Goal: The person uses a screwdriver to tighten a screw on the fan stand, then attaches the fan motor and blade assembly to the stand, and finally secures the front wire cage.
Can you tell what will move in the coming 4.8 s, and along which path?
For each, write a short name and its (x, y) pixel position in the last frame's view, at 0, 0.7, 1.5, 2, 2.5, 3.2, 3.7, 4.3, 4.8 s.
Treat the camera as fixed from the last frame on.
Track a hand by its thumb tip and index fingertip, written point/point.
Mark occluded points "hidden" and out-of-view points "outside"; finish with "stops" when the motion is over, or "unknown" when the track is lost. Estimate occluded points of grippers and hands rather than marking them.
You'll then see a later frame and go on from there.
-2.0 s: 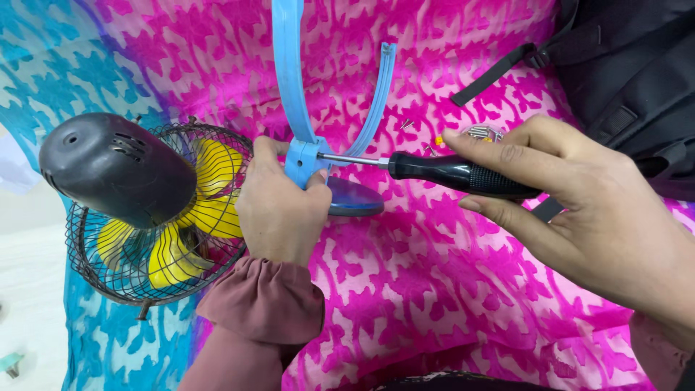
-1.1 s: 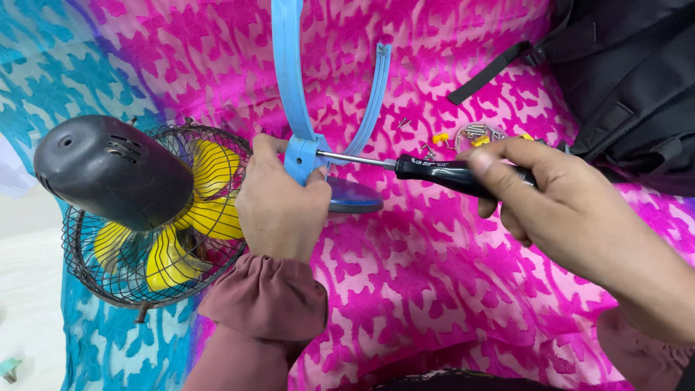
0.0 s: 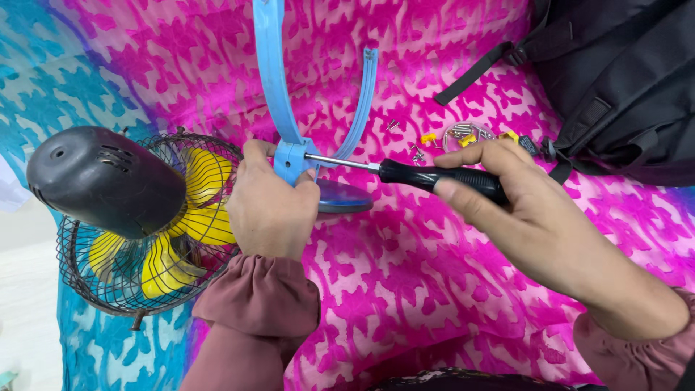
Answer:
black-handled screwdriver: (415, 177) (417, 184) (378, 212) (390, 189) (393, 186) (404, 173) (407, 163) (402, 168) (400, 169)
blue fan stand with U-shaped bracket: (296, 160) (296, 163) (275, 127) (273, 141) (278, 144) (293, 158) stops
left hand: (307, 174)/(268, 152) (307, 178)/(269, 168) (280, 150)/(252, 123) (280, 154)/(240, 132) (286, 154)/(253, 142) (301, 168)/(263, 155) (304, 170)/(270, 159) stops
right hand: (457, 197)/(445, 168) (446, 207)/(441, 176) (419, 219)/(395, 244) (416, 220)/(405, 200) (416, 228)/(411, 183) (432, 204)/(440, 172) (451, 155)/(462, 117) (438, 168)/(433, 167) (447, 169)/(451, 134)

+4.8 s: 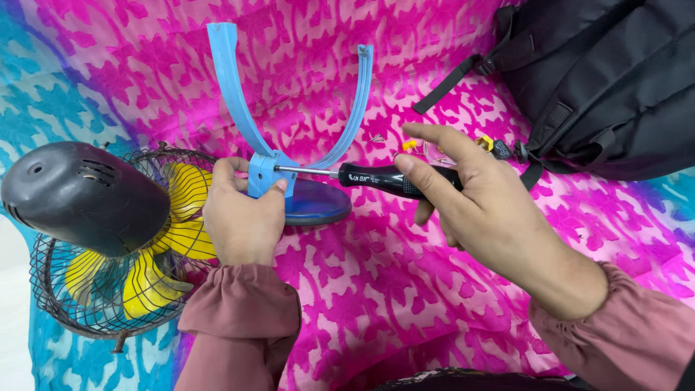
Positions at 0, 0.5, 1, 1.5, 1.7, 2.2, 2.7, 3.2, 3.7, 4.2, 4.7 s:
black-handled screwdriver: (371, 177) (369, 183) (373, 192) (372, 197) (370, 200) (370, 217) (363, 222) (364, 221) (369, 214) (370, 213) (364, 206)
right hand: (413, 174)/(416, 142) (393, 201)/(396, 148) (410, 191)/(410, 192) (404, 195)/(391, 182) (386, 241)/(401, 196) (390, 253)/(391, 223) (381, 256)/(385, 227) (395, 240)/(386, 232) (378, 257)/(396, 206) (387, 234)/(383, 221) (401, 215)/(397, 202)

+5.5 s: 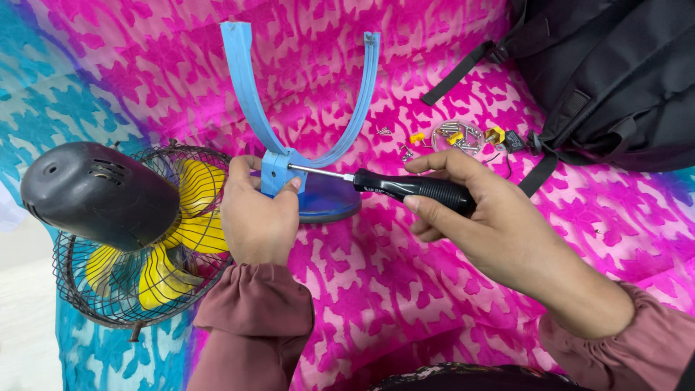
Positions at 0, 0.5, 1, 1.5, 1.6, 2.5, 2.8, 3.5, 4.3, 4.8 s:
black-handled screwdriver: (383, 186) (380, 197) (381, 199) (378, 195) (376, 194) (364, 200) (376, 208) (367, 204) (370, 194) (377, 195)
blue fan stand with U-shaped bracket: (283, 172) (282, 173) (283, 175) (281, 175) (281, 174) (279, 175) (280, 183) (281, 173) (283, 166) (293, 159)
left hand: (294, 183)/(258, 168) (292, 185)/(257, 171) (293, 184)/(258, 168) (293, 185)/(256, 170) (292, 185)/(257, 171) (289, 184)/(257, 168) (290, 191)/(257, 177) (290, 184)/(261, 165) (294, 175)/(262, 164) (301, 173)/(267, 157)
right hand: (412, 198)/(404, 168) (408, 228)/(413, 195) (408, 228)/(411, 199) (395, 220)/(403, 192) (393, 218)/(399, 180) (382, 220)/(370, 183) (403, 192)/(395, 218) (380, 226)/(366, 187) (382, 213)/(374, 178) (389, 194)/(383, 213)

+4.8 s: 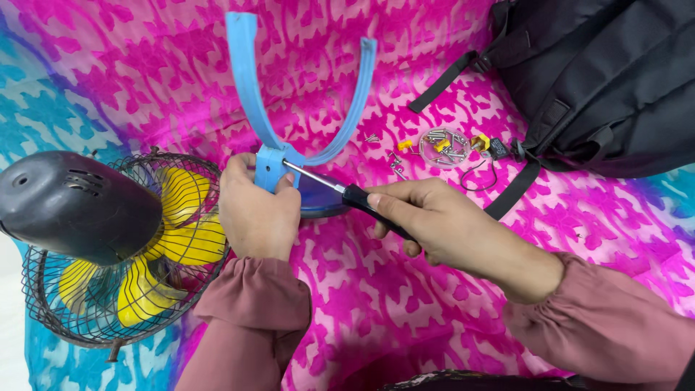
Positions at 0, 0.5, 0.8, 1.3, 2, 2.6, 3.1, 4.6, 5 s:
black-handled screwdriver: (362, 201) (364, 205) (411, 148) (447, 116) (444, 88) (439, 96) (441, 93) (483, 144) (506, 117)
blue fan stand with U-shaped bracket: (278, 166) (274, 181) (288, 188) (313, 172) (304, 157) (305, 158) (309, 159) (313, 202) (313, 201)
left hand: (287, 180)/(252, 164) (286, 186)/(253, 181) (289, 193)/(277, 194) (299, 178)/(307, 170) (291, 188)/(300, 150) (295, 170)/(298, 149) (264, 155)/(297, 147) (319, 212)/(282, 202) (326, 219)/(283, 203)
right hand: (373, 199)/(367, 218) (374, 217)/(369, 205) (422, 181)/(418, 182) (422, 156)/(431, 147) (409, 137)/(423, 128) (407, 146)/(418, 136) (408, 145)/(419, 130) (479, 180)/(501, 159) (500, 144)/(524, 117)

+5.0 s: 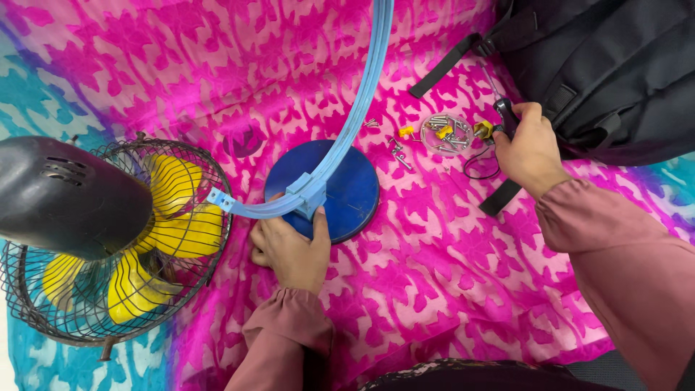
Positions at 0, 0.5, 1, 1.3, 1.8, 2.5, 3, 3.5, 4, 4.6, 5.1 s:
black-handled screwdriver: (504, 109) (490, 109) (478, 111) (475, 110) (468, 125) stops
blue fan stand with U-shaped bracket: (309, 195) (312, 199) (312, 202) (308, 198) (297, 203) (288, 234) stops
fan motor with yellow blades and wire cage: (119, 242) (119, 242) (119, 242) (119, 242) (119, 242) (119, 242) (119, 242) (119, 261) (100, 268) (41, 59) (173, 69)
dark grey motor cover: (68, 197) (68, 197) (68, 197) (68, 197) (68, 197) (68, 197) (68, 197) (56, 229) (31, 239) (15, 185) (513, 226)
left hand: (323, 214)/(278, 197) (289, 229)/(266, 212) (297, 201)/(280, 191) (288, 203)/(273, 195) (270, 206)/(259, 199) (193, 267)/(214, 251) (59, 317)/(23, 331) (57, 274)/(59, 316) (58, 291)/(28, 310) outside (119, 122)/(121, 120)
right hand: (498, 136)/(523, 109) (482, 134)/(508, 104) (474, 134)/(494, 103) (471, 127)/(483, 101) (464, 129)/(470, 110) (413, 143)/(411, 135) (316, 172)/(315, 164) (244, 180)/(245, 168) (214, 227)/(241, 181) (244, 78)/outside (273, 65)/outside

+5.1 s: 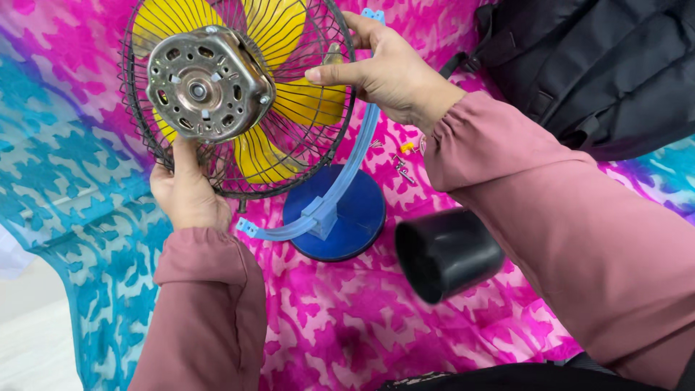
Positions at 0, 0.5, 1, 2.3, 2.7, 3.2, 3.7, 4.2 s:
fan motor with yellow blades and wire cage: (233, 85) (223, 129) (225, 173) (240, 140) (240, 141) (228, 154) (226, 156) (223, 157)
left hand: (182, 133)/(181, 132) (172, 171)/(158, 174) (179, 218)/(179, 225) (228, 157)/(129, 153) (233, 158)/(135, 152) (206, 179)/(121, 187) (209, 191)/(120, 185) (208, 195)/(114, 188)
right hand: (316, 77)/(314, 20) (306, 124)/(301, 78) (287, 156)/(293, 113) (306, 147)/(329, 122) (301, 146)/(330, 117) (269, 181)/(295, 111) (264, 202)/(282, 111) (264, 208)/(287, 117)

